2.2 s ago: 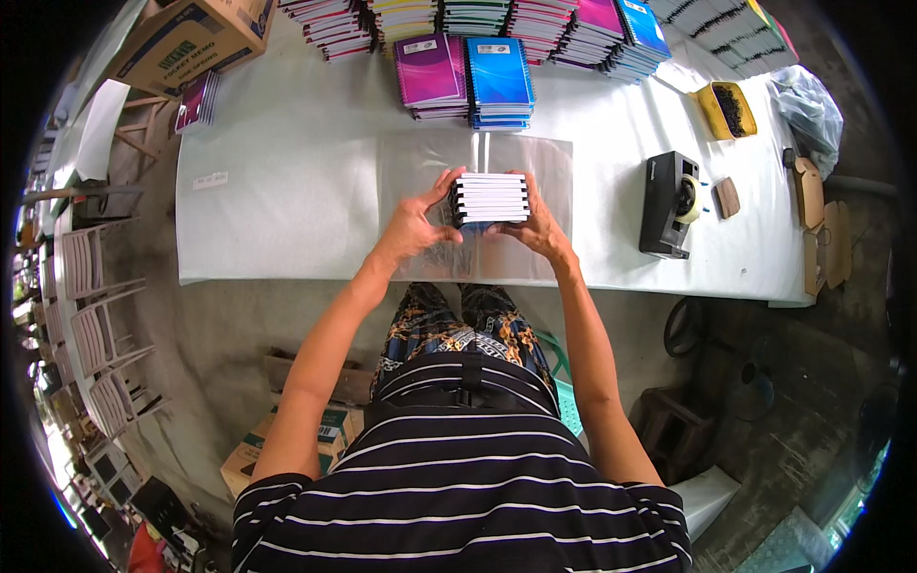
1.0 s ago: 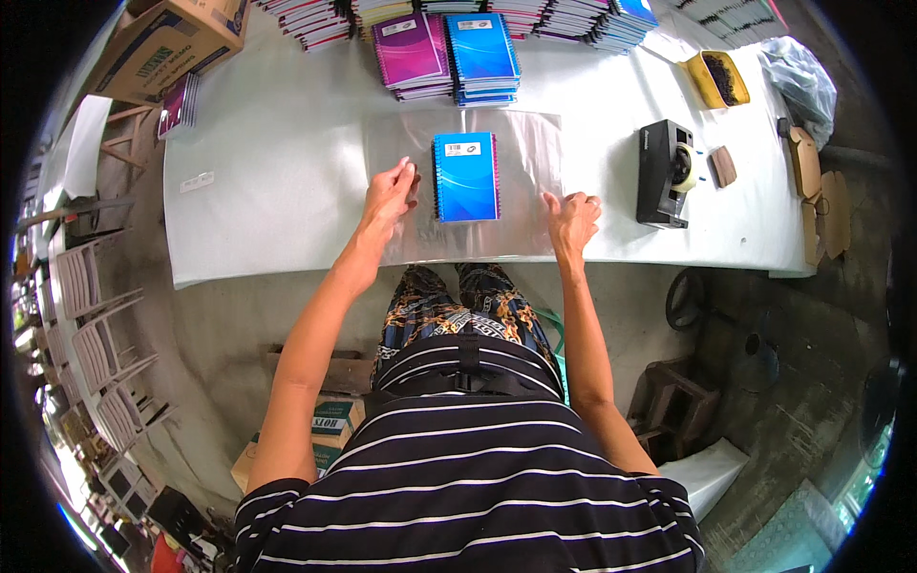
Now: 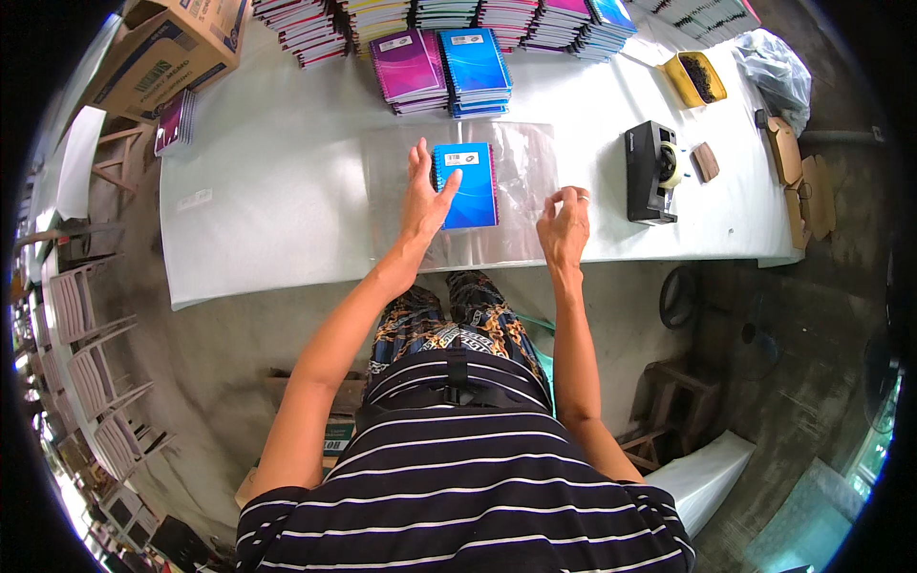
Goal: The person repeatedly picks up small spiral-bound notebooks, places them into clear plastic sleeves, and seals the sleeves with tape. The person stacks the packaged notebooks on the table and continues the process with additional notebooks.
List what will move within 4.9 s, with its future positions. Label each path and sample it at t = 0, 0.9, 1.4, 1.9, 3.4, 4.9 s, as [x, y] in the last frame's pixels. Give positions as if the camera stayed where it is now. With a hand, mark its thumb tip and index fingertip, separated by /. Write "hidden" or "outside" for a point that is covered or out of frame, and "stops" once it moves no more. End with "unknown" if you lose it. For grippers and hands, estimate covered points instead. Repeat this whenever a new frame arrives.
clear plastic wrapping sheet: [461, 195] [465, 186] [465, 180] [463, 190] [447, 180] [452, 185]
left hand: [457, 171]/[419, 139] [464, 179]/[432, 144] [451, 180]/[416, 146] [448, 182]/[418, 149] [440, 266]/[458, 230] [436, 187]/[427, 182]
right hand: [554, 203]/[556, 197] [487, 225]/[478, 226] [466, 119]/[448, 108] [493, 205]/[480, 188] [431, 210]/[442, 203] [442, 205]/[460, 205]

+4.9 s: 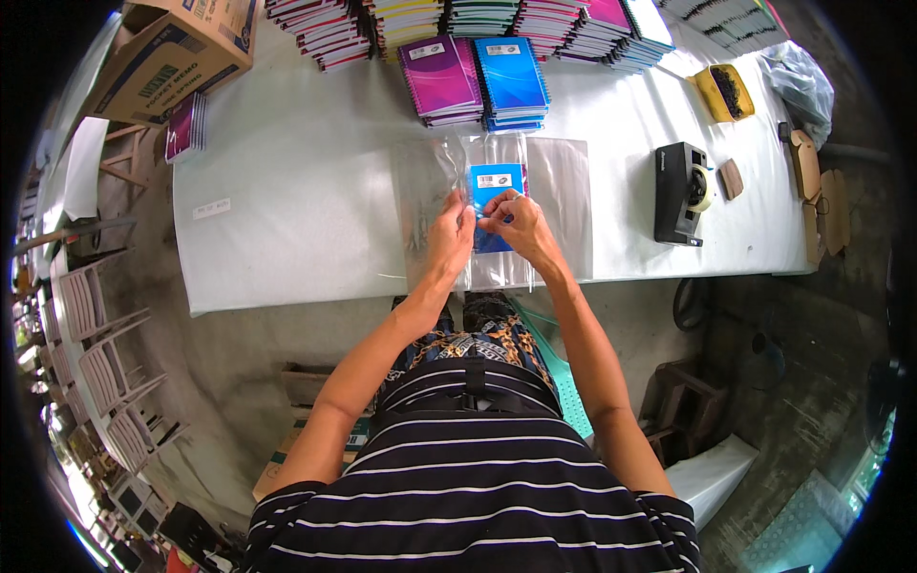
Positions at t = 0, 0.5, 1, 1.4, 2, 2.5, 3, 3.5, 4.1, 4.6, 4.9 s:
left hand: [471, 206]/[461, 197] [479, 202]/[534, 182] [479, 202]/[521, 181] [487, 200]/[516, 192] [500, 196]/[525, 188] [492, 194]/[536, 154] [476, 180]/[547, 144] [482, 187]/[550, 142] [494, 196]/[558, 142] [491, 190]/[549, 139] [477, 190]/[454, 174]
right hand: [478, 226]/[496, 226] [484, 223]/[493, 223] [485, 223]/[494, 221] [527, 231]/[520, 220] [540, 237]/[495, 216] [540, 235]/[494, 214] [689, 226]/[683, 230] [687, 270]/[694, 270] [501, 211]/[512, 204] [502, 215]/[531, 199] [500, 207]/[525, 176]

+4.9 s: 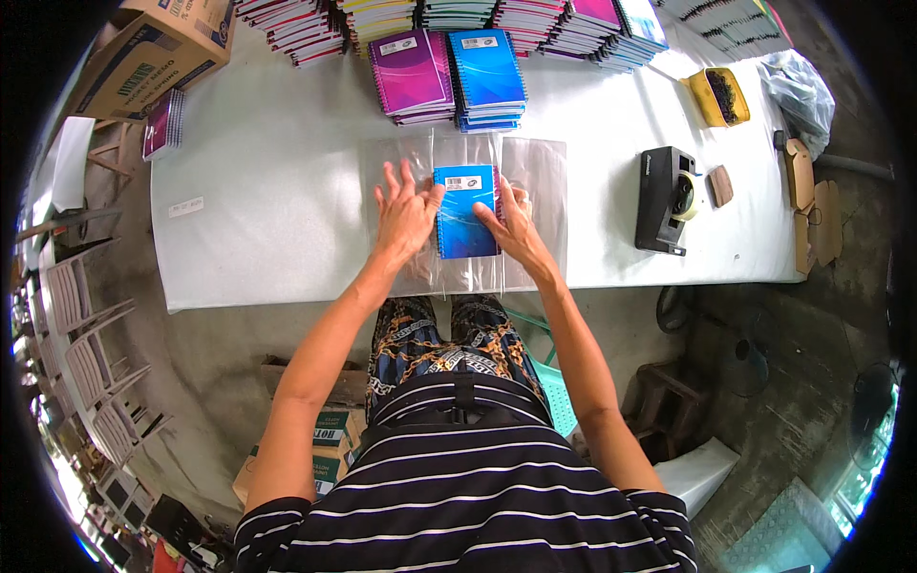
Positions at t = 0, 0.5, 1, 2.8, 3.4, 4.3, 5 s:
stack of small spiral notebooks: [467, 211] [527, 208] [521, 207] [524, 213] [525, 212] [529, 222] [532, 209]
clear plastic wrapping sheet: [467, 212] [526, 211] [521, 211] [523, 219] [524, 219] [528, 228] [531, 213]
left hand: [444, 192]/[422, 175] [505, 240]/[486, 175] [498, 239]/[510, 215] [484, 232]/[531, 201] [486, 234]/[529, 201] [544, 244]/[587, 188] [507, 186]/[495, 141]
right hand: [467, 210]/[496, 177] [511, 240]/[558, 183] [519, 254]/[538, 216] [679, 235]/[668, 235] [615, 250]/[603, 257] [470, 254]/[469, 250] [555, 243]/[566, 207]

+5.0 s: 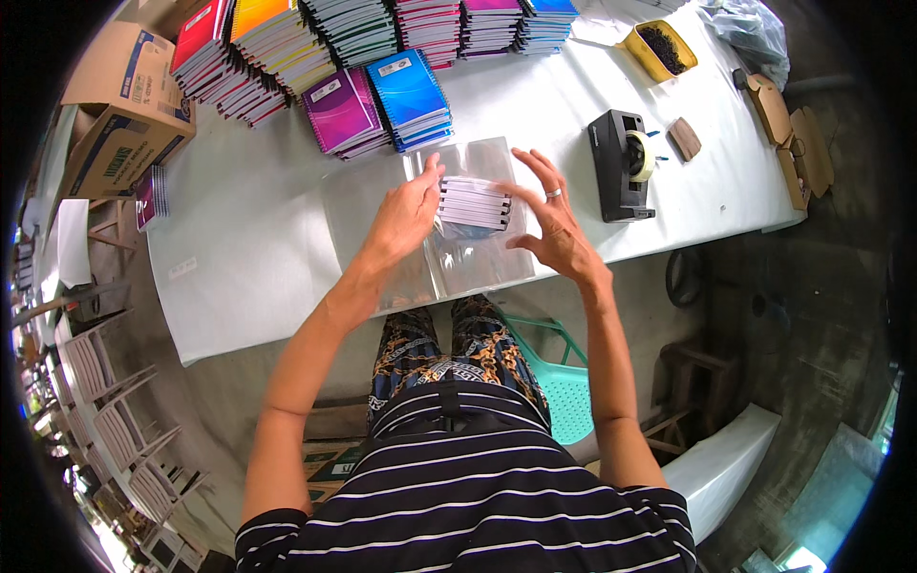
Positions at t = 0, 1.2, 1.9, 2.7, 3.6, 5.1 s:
left hand: [443, 189]/[427, 151] [435, 243]/[446, 206] [445, 239]/[462, 209] [447, 241]/[463, 207] [455, 224]/[468, 196] [440, 236]/[480, 198]
right hand: [504, 233]/[501, 194] [476, 209]/[444, 212] [507, 241]/[512, 207] [490, 200]/[477, 180] [479, 224]/[482, 210] [656, 205]/[662, 203]

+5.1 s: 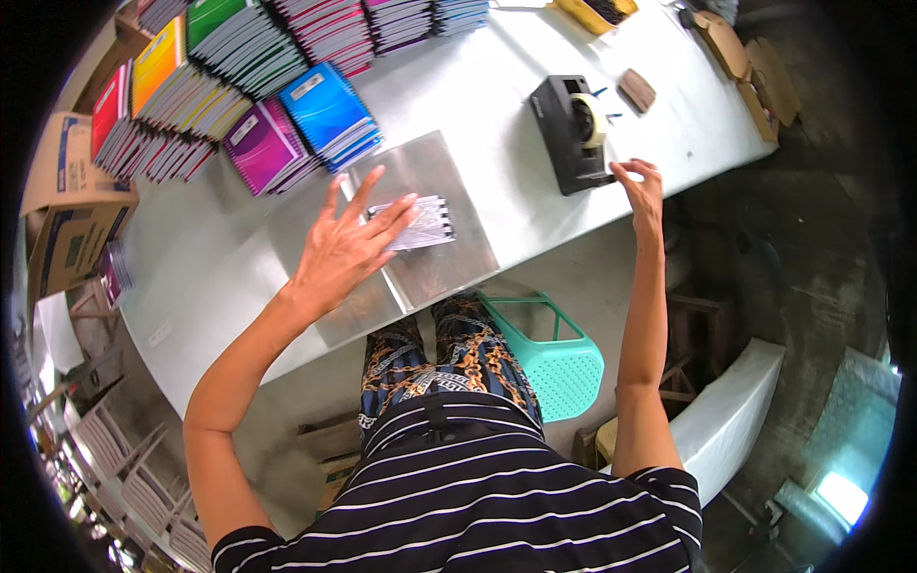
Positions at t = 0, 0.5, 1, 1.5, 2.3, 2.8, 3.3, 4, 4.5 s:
stack of small spiral notebooks: [414, 223] [410, 223] [411, 222] [417, 227] [310, 288] [96, 291] stops
clear plastic wrapping sheet: [414, 223] [410, 223] [411, 222] [417, 227] [310, 288] [96, 291] stops
purple spiral notebook: hidden hidden hidden hidden outside hidden hidden outside [330, 131]
left hand: [386, 255]/[415, 208] [377, 255]/[409, 210] [388, 250]/[413, 210] [417, 241]/[425, 186] [270, 347]/[244, 336] [224, 424]/[212, 429] [200, 399]/[186, 400] [268, 201]/[246, 172] [329, 123]/[351, 112]
right hand: [611, 165]/[617, 161] [603, 196]/[602, 199] [422, 241]/[419, 253] [425, 249]/[424, 263] [322, 277]/[321, 237] [94, 286]/[111, 249] [120, 276]/[128, 252] [394, 11]/[382, 1] [384, 149]/[379, 127]

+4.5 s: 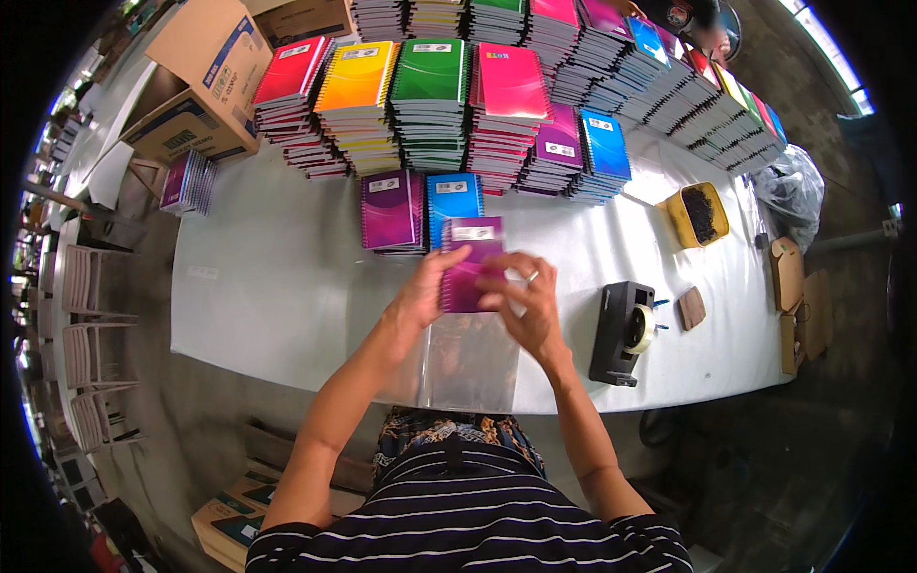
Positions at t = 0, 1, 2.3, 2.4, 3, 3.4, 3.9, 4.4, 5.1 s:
purple spiral notebook: [471, 264] [344, 332] hidden hidden hidden hidden hidden hidden hidden
blue spiral notebook: [454, 201] [390, 318] [448, 233] [452, 230] hidden hidden hidden hidden hidden
purple spiral notebook: [387, 209] [387, 209] [419, 236] [423, 234] hidden hidden hidden hidden hidden
pink spiral notebook: [512, 80] [512, 80] [511, 76] [482, 140] [413, 231] [429, 226] [401, 231] [373, 265] [336, 230]
green spiral notebook: [430, 70] [430, 70] [430, 70] [430, 70] [427, 72] [431, 73] [358, 236] [315, 213] [258, 204]
yellow spiral notebook: [355, 76] [355, 76] [355, 76] [355, 76] [355, 76] [355, 76] [356, 69] [310, 201] [288, 211]
left hand: [466, 242]/[483, 238] [340, 278]/[386, 270] [377, 213]/[413, 208] [378, 210]/[416, 204] [360, 209]/[407, 201] [357, 209]/[422, 196] [337, 226]/[360, 219] [287, 205]/[339, 193] [242, 206]/[294, 192]
right hand: [493, 290]/[500, 273] [365, 278]/[351, 280] [544, 121]/[534, 87] [508, 200]/[483, 177] [452, 93]/[439, 75] [482, 111]/[463, 92] [370, 100]/[358, 84] [328, 142]/[318, 145] [289, 96]/[276, 84]

